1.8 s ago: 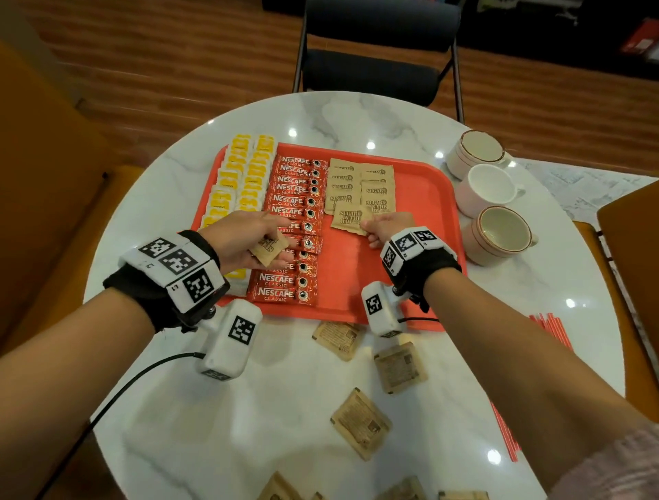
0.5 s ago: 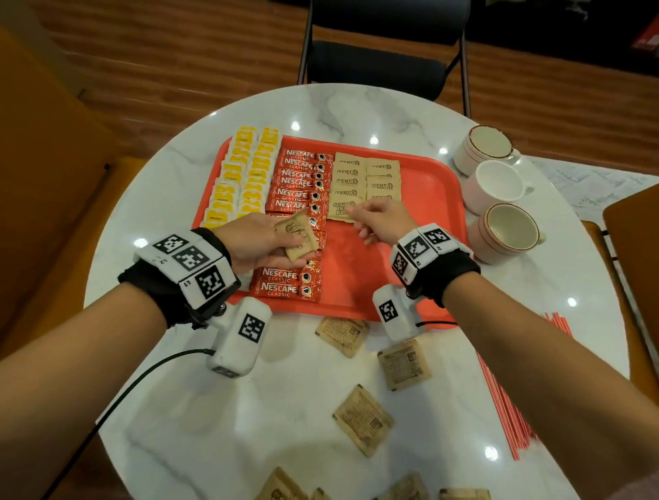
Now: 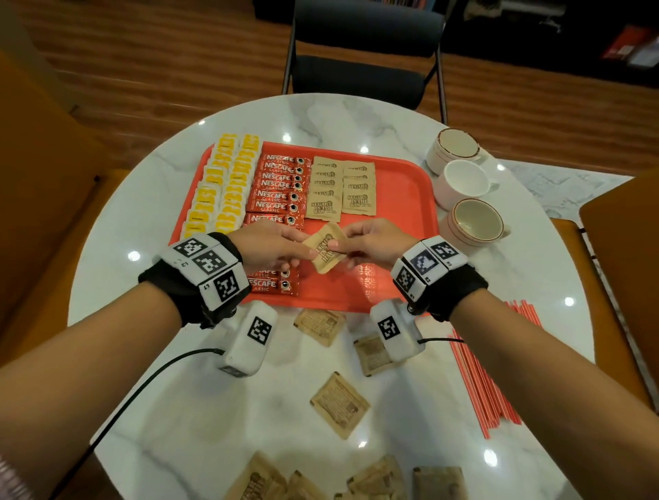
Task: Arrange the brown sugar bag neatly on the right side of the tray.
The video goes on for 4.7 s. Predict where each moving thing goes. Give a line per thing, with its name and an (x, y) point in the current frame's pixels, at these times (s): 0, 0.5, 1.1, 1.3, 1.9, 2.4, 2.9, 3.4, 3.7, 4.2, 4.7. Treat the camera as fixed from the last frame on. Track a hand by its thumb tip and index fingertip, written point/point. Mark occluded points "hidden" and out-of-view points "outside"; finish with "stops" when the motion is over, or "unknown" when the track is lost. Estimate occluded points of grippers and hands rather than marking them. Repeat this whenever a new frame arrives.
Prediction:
brown sugar packet: (326, 247) (344, 241) (367, 222) (367, 216) (359, 214) stops
brown sugar packet: (319, 326) (319, 326) (319, 326) (319, 326) (319, 326) (319, 326) (319, 326) (305, 343) (291, 354) (259, 406) (255, 410)
brown sugar packet: (374, 354) (374, 354) (374, 354) (374, 354) (374, 354) (374, 354) (374, 354) (377, 371) (376, 376) (333, 393) (326, 382)
brown sugar packet: (340, 404) (340, 404) (340, 404) (340, 404) (340, 404) (340, 404) (340, 404) (340, 404) (340, 404) (328, 410) (322, 396)
brown sugar packet: (255, 480) (255, 480) (255, 480) (255, 480) (255, 480) (255, 480) (255, 480) (255, 480) (255, 480) (255, 480) (254, 424)
left hand: (313, 257)/(317, 250) (342, 247)/(343, 250) (325, 236)/(327, 237) (321, 238)/(325, 237) (318, 241)/(324, 236) (324, 258)/(331, 259) (325, 352)/(342, 321) (300, 359)/(310, 328) (283, 372)/(285, 353) (285, 484)/(257, 401) (268, 447)/(251, 422)
right hand: (329, 249)/(329, 248) (352, 237)/(356, 243) (377, 229)/(382, 228) (377, 221)/(380, 218) (366, 218)/(372, 221) (368, 214)/(382, 220) (369, 340)/(354, 330) (382, 388)/(364, 350) (378, 397)/(378, 369) (333, 421)/(336, 362) (330, 411)/(339, 382)

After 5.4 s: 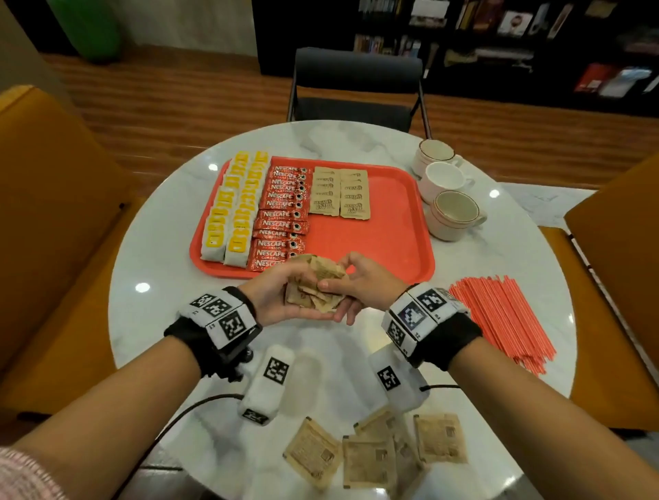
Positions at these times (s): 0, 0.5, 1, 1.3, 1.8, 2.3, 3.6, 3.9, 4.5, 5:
brown sugar packet: (305, 290) (290, 253) (283, 244) (285, 245) (269, 245) (265, 245) (268, 253) (269, 252) (271, 250) (281, 244)
brown sugar packet: (326, 271) (313, 222) (313, 238) (330, 225) (325, 213) stops
brown sugar packet: (321, 295) hidden hidden hidden hidden hidden hidden hidden hidden (310, 232)
left hand: (318, 284)/(342, 273) (302, 205)/(315, 228) (311, 239)/(307, 224) (303, 226)/(305, 221) (282, 221)/(290, 227) (276, 220)/(285, 227) (277, 229)/(288, 235) (278, 227)/(289, 235) (280, 233)/(292, 232) (303, 218)/(308, 232)
right hand: (317, 284)/(337, 273) (324, 220)/(325, 218) (322, 236)/(322, 226) (337, 228)/(334, 228) (333, 214)/(339, 216) (328, 215)/(338, 215) (319, 225)/(326, 212) (314, 221)/(316, 201) (315, 214)/(316, 199) (310, 240)/(317, 232)

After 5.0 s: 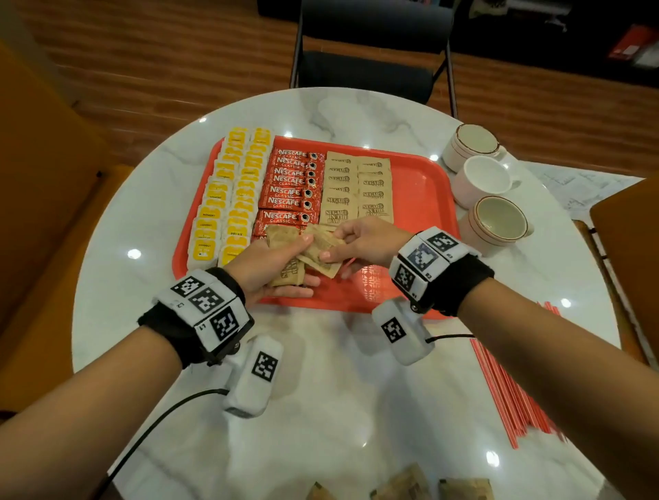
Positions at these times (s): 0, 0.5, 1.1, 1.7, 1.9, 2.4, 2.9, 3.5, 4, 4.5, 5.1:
brown sugar packet: (285, 261) (298, 251) (321, 248) (328, 246) (329, 248) (343, 251) (355, 245) (353, 243) (355, 243) (356, 241) (307, 237)
brown sugar packet: (323, 250) (332, 252) (383, 225) (375, 222) (373, 222) (374, 223) (374, 225) (375, 225) (373, 223) stops
brown sugar packet: hidden hidden hidden hidden hidden hidden hidden hidden hidden (376, 246) (359, 244)
left hand: (315, 233)/(321, 249) (332, 253)/(331, 236) (340, 230)/(348, 235) (343, 226)/(353, 237) (344, 227)/(354, 238) (360, 231)/(361, 238) (373, 227)/(373, 232) (370, 227)/(370, 233) (372, 226)/(374, 231) (368, 229)/(379, 227) (321, 233)/(324, 230)
right hand: (322, 258)/(331, 250) (343, 260)/(343, 241) (391, 230)/(393, 224) (383, 227)/(396, 223) (388, 227)/(395, 224) (394, 214)/(396, 218) (390, 209)/(396, 212) (393, 222)/(399, 233) (387, 224)/(395, 228) (369, 233)/(370, 225) (373, 238)/(372, 242)

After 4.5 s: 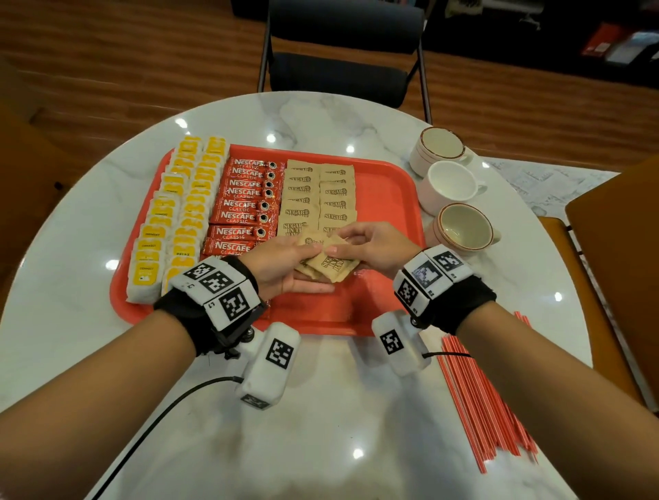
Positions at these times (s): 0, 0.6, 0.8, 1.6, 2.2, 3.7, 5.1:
brown sugar packet: (312, 258) (258, 256) (252, 252) (254, 252) (307, 273) (337, 250) (338, 253)
brown sugar packet: (334, 262) (319, 259) (304, 247) (298, 245) stops
left hand: (324, 245)/(336, 242) (273, 251)/(278, 246) (266, 247)/(272, 246) (271, 247)/(277, 247) (307, 277)/(310, 273) (313, 273)/(317, 273) (332, 272)/(328, 266)
right hand: (327, 248)/(328, 239) (334, 252)/(334, 255) (318, 240)/(319, 242) (315, 237)/(319, 235) (312, 265)/(316, 269) (350, 254)/(359, 256) (355, 227)/(362, 234)

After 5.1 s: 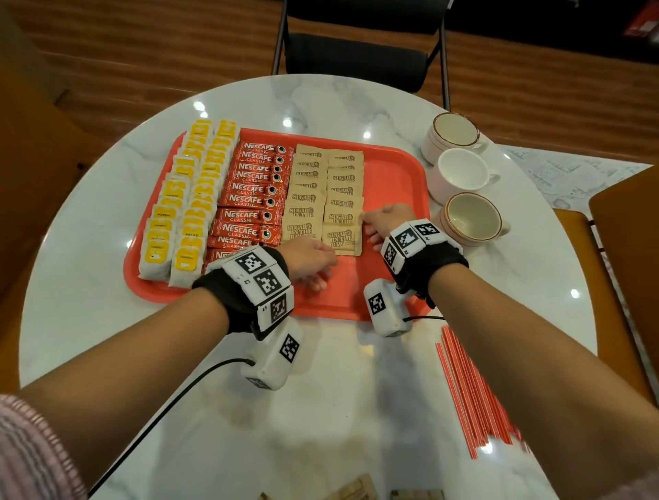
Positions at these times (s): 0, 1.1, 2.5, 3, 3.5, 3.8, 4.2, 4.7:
bunch of brown sugar packets: (355, 490) outside (296, 427) (275, 349) (248, 299) (237, 281) (236, 278) (232, 277)
brown sugar packet: hidden hidden hidden (300, 306) (296, 254) (273, 256) (273, 259) (307, 254)
left hand: (335, 258)/(333, 251) outside/(310, 448) (261, 448)/(321, 381) (287, 315)/(305, 321) (266, 269)/(273, 268) (259, 231)/(272, 246) (265, 271)/(257, 242) (253, 262)/(259, 247)
right hand: (361, 214)/(367, 221) outside/(378, 451) (287, 438)/(271, 406) (276, 322)/(289, 310) (278, 254)/(291, 259) (248, 268)/(255, 244) (277, 261)/(280, 244) (315, 263)/(316, 266)

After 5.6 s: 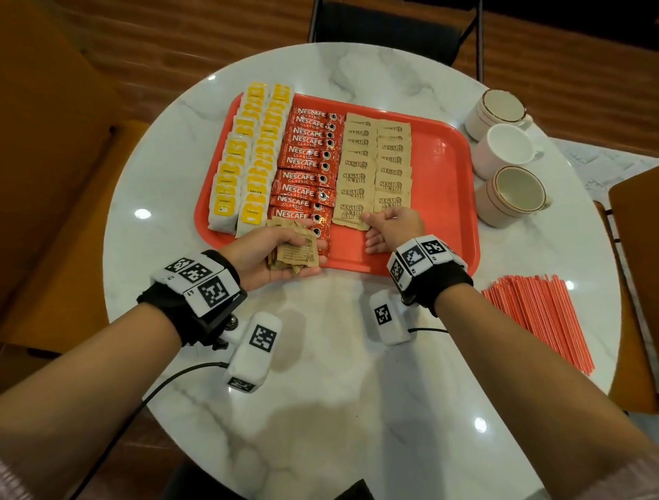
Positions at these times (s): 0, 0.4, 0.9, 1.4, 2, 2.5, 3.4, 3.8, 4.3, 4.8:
bunch of brown sugar packets: (295, 246) (323, 260) (328, 272) (341, 242) (333, 232) (333, 245) (339, 256) (322, 269) (320, 247) (314, 254)
brown sugar packet: hidden (336, 263) (360, 258) (367, 259) (372, 243) (390, 219) stops
brown sugar packet: hidden hidden hidden hidden hidden hidden (356, 261) (361, 245) (362, 241) (370, 242)
left hand: (306, 242)/(320, 221) (341, 259)/(342, 254) (344, 228)/(357, 254) (371, 255)/(373, 237) (361, 229)/(361, 218) (347, 235)/(356, 227) (361, 255)/(361, 252) (339, 233)/(352, 261) (344, 253)/(353, 249) (339, 260)/(338, 263)
right hand: (362, 214)/(375, 222) (339, 243)/(339, 239) (369, 255)/(370, 247) (380, 257)/(382, 241) (381, 247)/(383, 243) (400, 219)/(408, 221) (366, 240)/(366, 242) (374, 248)/(379, 240) (349, 262)/(358, 256) (381, 239)/(394, 250)

